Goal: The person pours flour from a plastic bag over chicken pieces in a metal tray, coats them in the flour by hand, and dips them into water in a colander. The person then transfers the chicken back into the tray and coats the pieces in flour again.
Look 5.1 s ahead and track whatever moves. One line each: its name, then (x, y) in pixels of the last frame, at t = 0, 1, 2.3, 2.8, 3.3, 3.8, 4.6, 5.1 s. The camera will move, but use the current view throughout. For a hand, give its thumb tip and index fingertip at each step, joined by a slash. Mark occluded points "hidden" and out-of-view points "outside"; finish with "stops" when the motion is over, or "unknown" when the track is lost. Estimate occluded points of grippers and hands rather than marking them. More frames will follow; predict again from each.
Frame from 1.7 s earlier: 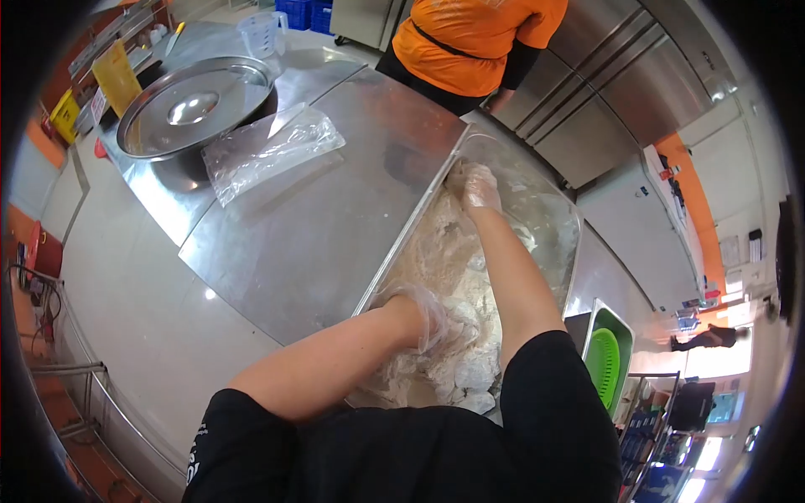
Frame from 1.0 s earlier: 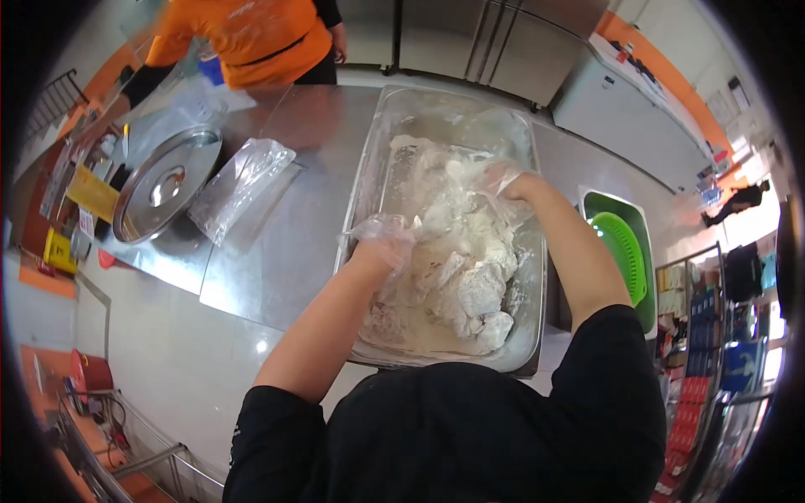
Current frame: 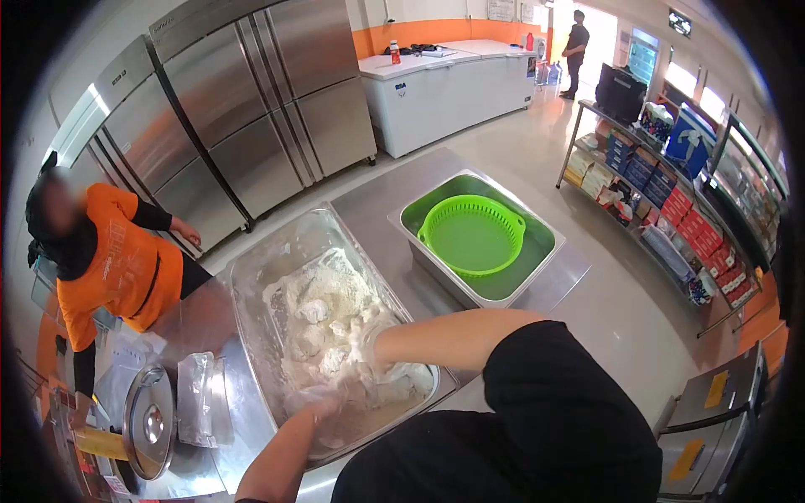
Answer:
left hand: (339, 376)/(340, 378) (360, 394)/(362, 387) (362, 368)/(384, 375) (295, 339)/(299, 346) (319, 338)/(320, 344) (311, 348)/(299, 344) (309, 354)/(305, 353) (344, 390)/(348, 398)
right hand: (379, 365)/(377, 355) (381, 377)/(386, 364) (375, 404)/(380, 393) (353, 316)/(352, 311) (335, 337)/(334, 330) (347, 309)/(347, 298) (345, 341)/(335, 333) (359, 355)/(355, 351)

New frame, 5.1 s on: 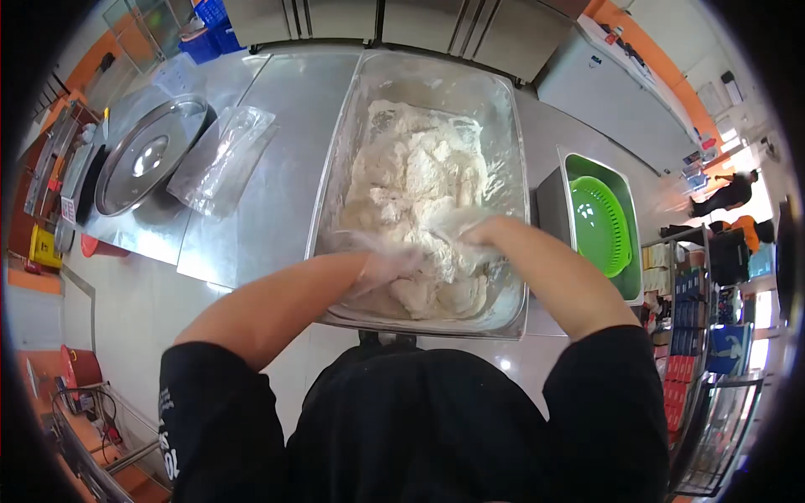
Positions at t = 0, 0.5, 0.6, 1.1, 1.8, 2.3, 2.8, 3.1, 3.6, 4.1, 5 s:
pile of flour-coated chicken pieces: (425, 214) (426, 209) (423, 199) (416, 210) (421, 176) (423, 180) (430, 190) (421, 188) (432, 198) (412, 203) (423, 217)
left hand: (408, 255)/(394, 262) (429, 200)/(426, 176) (413, 178)/(410, 160) (370, 266)/(372, 262) (398, 176)/(401, 175) (405, 165)/(409, 180) (390, 193)/(391, 185) (394, 209)/(406, 223) (411, 219)/(410, 210) (363, 266)/(361, 264) (364, 221)/(368, 203)
right hand: (441, 232)/(435, 224) (441, 227)/(444, 196) (441, 201)/(448, 173) (428, 287)/(436, 275) (446, 191)/(449, 165) (417, 179)/(418, 173) (466, 162)/(468, 164) (419, 153)/(423, 151) (443, 208)/(453, 196) (422, 125)/(431, 121) (477, 207)/(484, 201)

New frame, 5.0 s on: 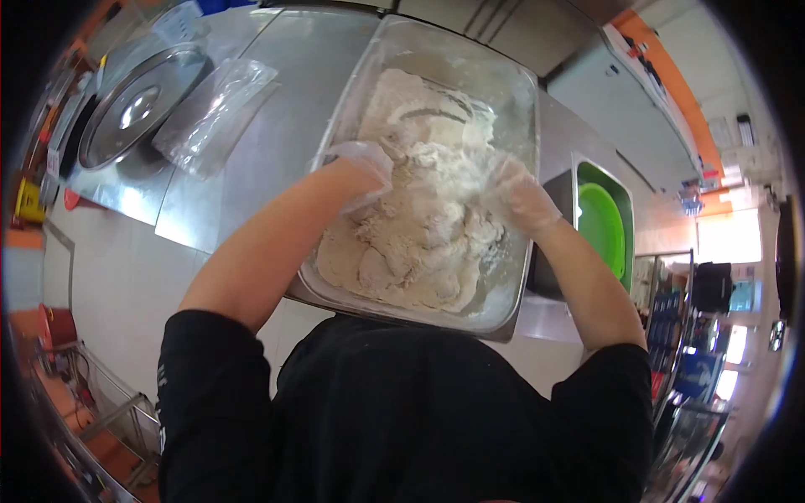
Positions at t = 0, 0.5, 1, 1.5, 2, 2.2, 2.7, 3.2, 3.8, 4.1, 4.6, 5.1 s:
pile of flour-coated chicken pieces: (428, 201) (441, 205) (445, 174) (454, 176) (449, 144) (447, 139) (433, 151) (440, 158) (452, 150) (455, 168) (453, 159) (450, 143)
left hand: (364, 197)/(369, 177) (397, 239)/(381, 235) (424, 176)/(428, 189) (377, 286)/(380, 261) (377, 191)/(376, 188) (401, 178)/(386, 177) (402, 130)/(399, 147) (428, 204)/(423, 202) (411, 178)/(406, 159) (415, 288)/(380, 267) (418, 185)/(409, 188) (426, 154)/(397, 169)
right hand: (487, 199)/(494, 194) (438, 287)/(450, 282) (457, 194)/(444, 200) (424, 303)/(432, 293) (461, 179)/(465, 183) (462, 168)/(468, 169) (450, 158)/(446, 151) (437, 203)/(439, 198) (483, 205)/(476, 190) (473, 271)/(475, 264) (406, 230)/(411, 241) (434, 165)/(443, 170)

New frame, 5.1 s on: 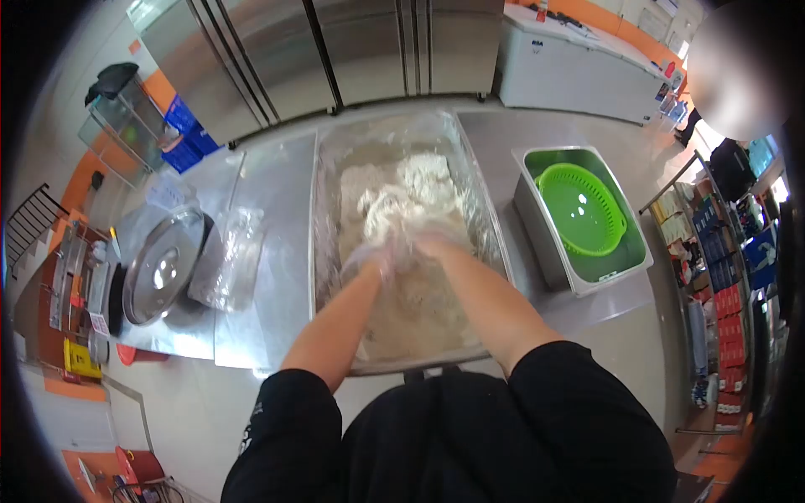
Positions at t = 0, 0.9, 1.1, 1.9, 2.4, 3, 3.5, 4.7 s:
pile of flour-coated chicken pieces: (402, 211) (401, 200) (412, 218) (407, 235) (414, 248) (411, 258) (412, 225) (408, 234)
left hand: (391, 228)/(382, 249) (388, 216)/(396, 224) (388, 222)/(403, 228) (450, 278)/(444, 269) (393, 270)/(377, 268) (410, 293)/(400, 291) (383, 237)/(379, 221) (367, 296)/(361, 285)
right hand: (403, 234)/(416, 233) (389, 209)/(397, 206) (396, 224)/(395, 219) (404, 212)/(389, 186) (423, 243)/(418, 239) (441, 295)/(434, 280) (424, 248)/(415, 233) (417, 265)/(411, 258)

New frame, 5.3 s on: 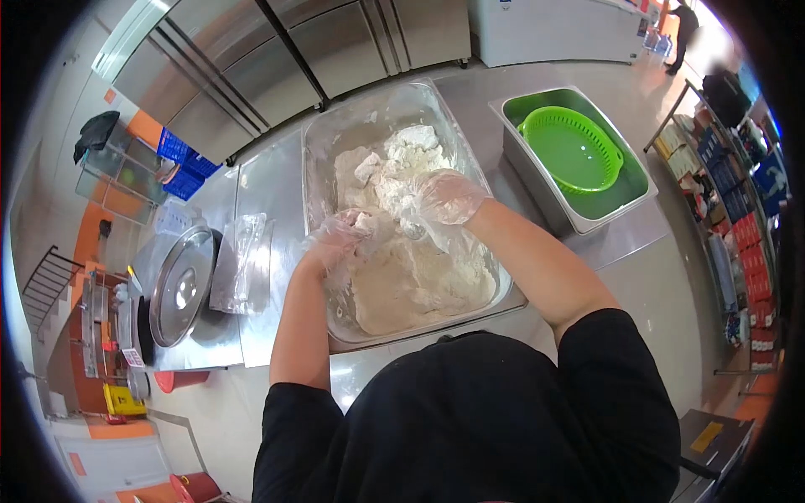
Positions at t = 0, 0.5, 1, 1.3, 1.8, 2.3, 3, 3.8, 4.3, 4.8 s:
pile of flour-coated chicken pieces: (405, 182) (415, 176) (415, 176) (415, 176) (415, 176) (418, 180) (413, 174) (416, 177) (424, 206) (424, 206)
flour-coated chicken piece: (362, 224) (380, 198) (364, 207) (372, 186) (381, 245) (365, 249) (347, 231) (369, 176) (498, 112) (546, 141)
left hand: (367, 240)/(367, 217) (371, 195)/(385, 188) (384, 202)/(389, 192) (369, 207)/(375, 195) (370, 241)/(370, 239) (375, 259)/(373, 251) (363, 249)/(363, 223) (383, 195)/(380, 192) (526, 104)/(518, 101) (579, 131)/(567, 136)
right hand: (413, 207)/(401, 191) (400, 229)/(391, 223) (386, 210)/(375, 198) (381, 207)/(380, 189) (438, 265)/(437, 245) (403, 233)/(394, 211) (405, 208)/(396, 201) (396, 206)/(398, 202) (576, 97)/(574, 95) (596, 139)/(593, 137)

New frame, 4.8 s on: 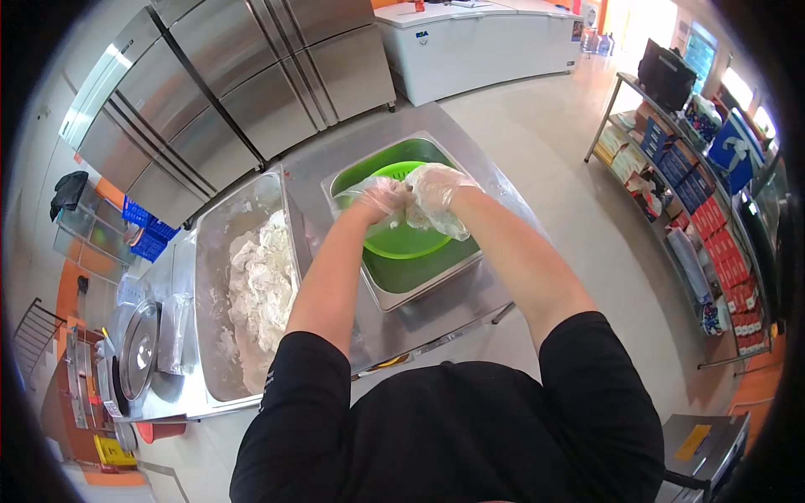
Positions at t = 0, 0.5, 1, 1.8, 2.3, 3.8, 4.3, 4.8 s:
pile of flour-coated chicken pieces: (264, 279) (264, 279) (264, 279) (248, 280) (255, 275) (256, 297) stops
flour-coated chicken piece: (392, 201) (426, 204) (426, 204) (426, 204) (426, 204) hidden hidden hidden
flour-coated chicken piece: hidden hidden hidden hidden (224, 325) (263, 220) (370, 218) (368, 226)
flour-coated chicken piece: hidden hidden hidden hidden (253, 286) (256, 209) (391, 206) (406, 232)
left hand: (404, 189)/(397, 196) (241, 274)/(242, 269) (256, 338)/(254, 322) (247, 327)/(247, 322) (228, 315)/(228, 311) (306, 199)/(311, 206) (367, 194)/(362, 192) (215, 297)/(214, 292)
right hand: (417, 196)/(420, 191) (283, 240)/(282, 242) (260, 370)/(259, 357) (265, 323)/(268, 316) (274, 282)/(280, 274) (307, 197)/(309, 188) (390, 187)/(385, 182) (236, 283)/(235, 284)

